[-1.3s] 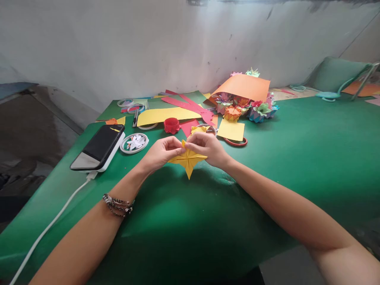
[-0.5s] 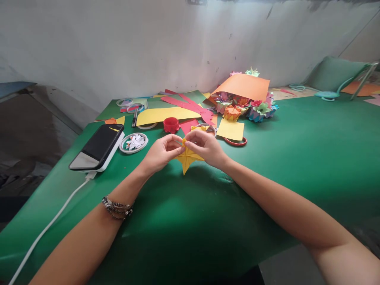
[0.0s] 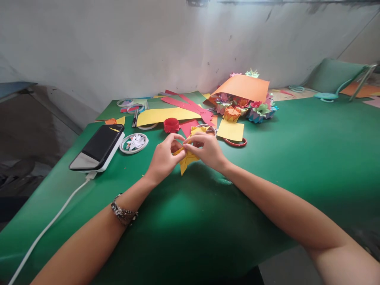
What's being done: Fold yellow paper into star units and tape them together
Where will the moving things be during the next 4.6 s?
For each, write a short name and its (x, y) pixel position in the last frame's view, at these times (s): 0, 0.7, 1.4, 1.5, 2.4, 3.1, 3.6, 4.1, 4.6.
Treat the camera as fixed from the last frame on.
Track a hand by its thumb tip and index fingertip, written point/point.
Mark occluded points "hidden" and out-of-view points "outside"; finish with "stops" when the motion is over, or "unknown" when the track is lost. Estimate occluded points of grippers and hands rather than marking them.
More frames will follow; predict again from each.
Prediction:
yellow origami star: (186, 157) (184, 154) (186, 156) (185, 156) (184, 155) (189, 156) (188, 154) (184, 147) (200, 174)
left hand: (186, 150)/(185, 143) (184, 149)/(185, 140) (190, 147)/(186, 143) (192, 149)/(186, 144) (187, 143)/(182, 144) (191, 151)/(181, 148) (191, 148)/(185, 146) (182, 146)/(183, 147) (197, 179)/(197, 181)
right hand: (184, 145)/(182, 145) (188, 146)/(184, 147) (190, 140)/(188, 145) (190, 141)/(188, 146) (185, 145)/(185, 143) (187, 144)/(185, 140) (186, 145)/(185, 148) (189, 145)/(189, 147) (206, 177)/(204, 182)

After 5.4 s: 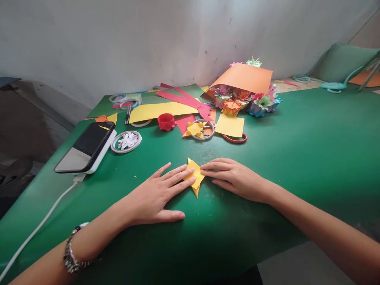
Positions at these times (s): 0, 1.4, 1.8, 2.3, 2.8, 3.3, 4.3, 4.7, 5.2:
yellow origami star: (195, 176) (195, 191) (195, 191) (196, 190) stops
left hand: (185, 217)/(198, 180) (196, 203)/(201, 177) (193, 196)/(192, 195) (194, 196)/(192, 199) (192, 200)/(188, 205) (193, 198)/(188, 203) (190, 199)/(194, 205) (197, 201)/(193, 204) (195, 198)/(194, 202)
right hand: (212, 180)/(198, 175) (206, 192)/(197, 188) (200, 199)/(195, 200) (201, 196)/(203, 201) (201, 197)/(204, 203) (201, 195)/(204, 201) (201, 196)/(203, 202) (202, 201)/(203, 204) (200, 198)/(200, 204)

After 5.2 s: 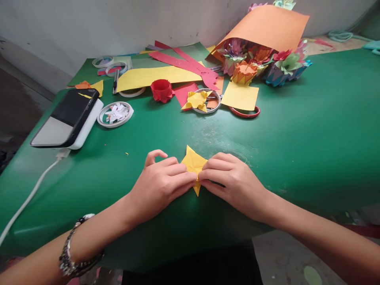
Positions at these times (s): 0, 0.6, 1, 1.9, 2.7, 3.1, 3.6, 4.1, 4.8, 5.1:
yellow origami star: (194, 167) (194, 168) (195, 168) (194, 176) (197, 172) (197, 172) (197, 174) (195, 173) (197, 172) (199, 174)
left hand: (194, 179)/(192, 182) (181, 183)/(191, 183) (184, 181)/(194, 182) (194, 195)/(190, 174) (196, 181)/(187, 187) (196, 177)/(190, 184) (195, 177)/(191, 182) (193, 186)/(192, 188) (196, 185)/(196, 190) (194, 189)/(197, 192)
right hand: (200, 179)/(199, 184) (209, 185)/(205, 186) (208, 185)/(199, 182) (208, 184)/(200, 182) (201, 184)/(201, 185) (203, 178)/(206, 184) (204, 179)/(206, 184) (206, 179)/(208, 184) (206, 180)/(207, 185) (210, 192)/(205, 189)

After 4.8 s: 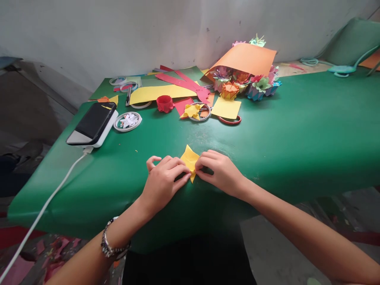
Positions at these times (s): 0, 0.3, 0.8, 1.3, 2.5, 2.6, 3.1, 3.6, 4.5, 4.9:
yellow origami star: (190, 162) (191, 162) (190, 161) (190, 161) (180, 159) stops
left hand: (189, 171)/(189, 175) (187, 173)/(190, 175) (187, 170)/(188, 173) (186, 170)/(188, 173) (181, 164)/(178, 171) (181, 165)/(178, 173) (178, 165)/(175, 172) (177, 166)/(176, 172) (177, 168)/(176, 171) (178, 166)/(178, 169)
right hand: (196, 168)/(197, 172) (198, 174)/(195, 175) (194, 169)/(193, 173) (202, 161)/(198, 165) (184, 168)/(185, 171) (184, 166)/(184, 170) (184, 163)/(185, 167) (184, 165)/(186, 170) stops

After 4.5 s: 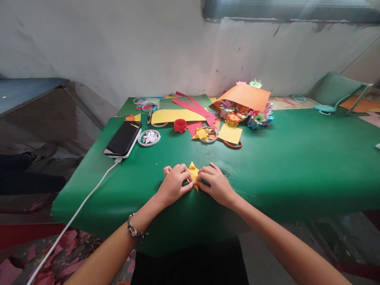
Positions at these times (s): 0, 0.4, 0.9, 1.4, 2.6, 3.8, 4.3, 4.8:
left hand: (191, 181)/(190, 184) (192, 180)/(191, 182) (191, 180)/(189, 183) (192, 181)/(189, 183) (195, 188)/(193, 181) (135, 134)/(118, 124) (137, 132)/(120, 121) (181, 182)/(189, 174)
right hand: (197, 181)/(197, 184) (197, 181)/(198, 185) (199, 181)/(199, 184) (199, 181)/(199, 184) (203, 184)/(192, 181) (193, 180)/(190, 175) (193, 179)/(190, 175) (189, 176)/(187, 173)

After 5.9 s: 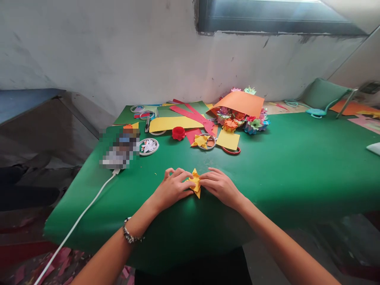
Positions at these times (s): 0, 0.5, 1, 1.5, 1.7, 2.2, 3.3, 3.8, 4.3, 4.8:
yellow origami star: (195, 183) (196, 182) (196, 183) (196, 183) (195, 182) (196, 182) (195, 181) (196, 181) (194, 173) (192, 151)
left hand: (192, 189)/(194, 187) (193, 184)/(189, 189) (194, 189)/(192, 192) (192, 187)/(191, 190) (192, 187)/(191, 190) (192, 189)/(194, 191) (192, 186)/(191, 186) (188, 187)/(191, 174) (192, 185)/(195, 164) (189, 148)/(191, 147)
right hand: (202, 183)/(197, 186) (200, 187)/(198, 189) (198, 188)/(200, 192) (199, 188)/(200, 191) (200, 188)/(201, 190) (198, 189)/(197, 190) (198, 187)/(200, 188) (203, 188)/(199, 178) (205, 161)/(198, 156) (205, 140)/(201, 135)

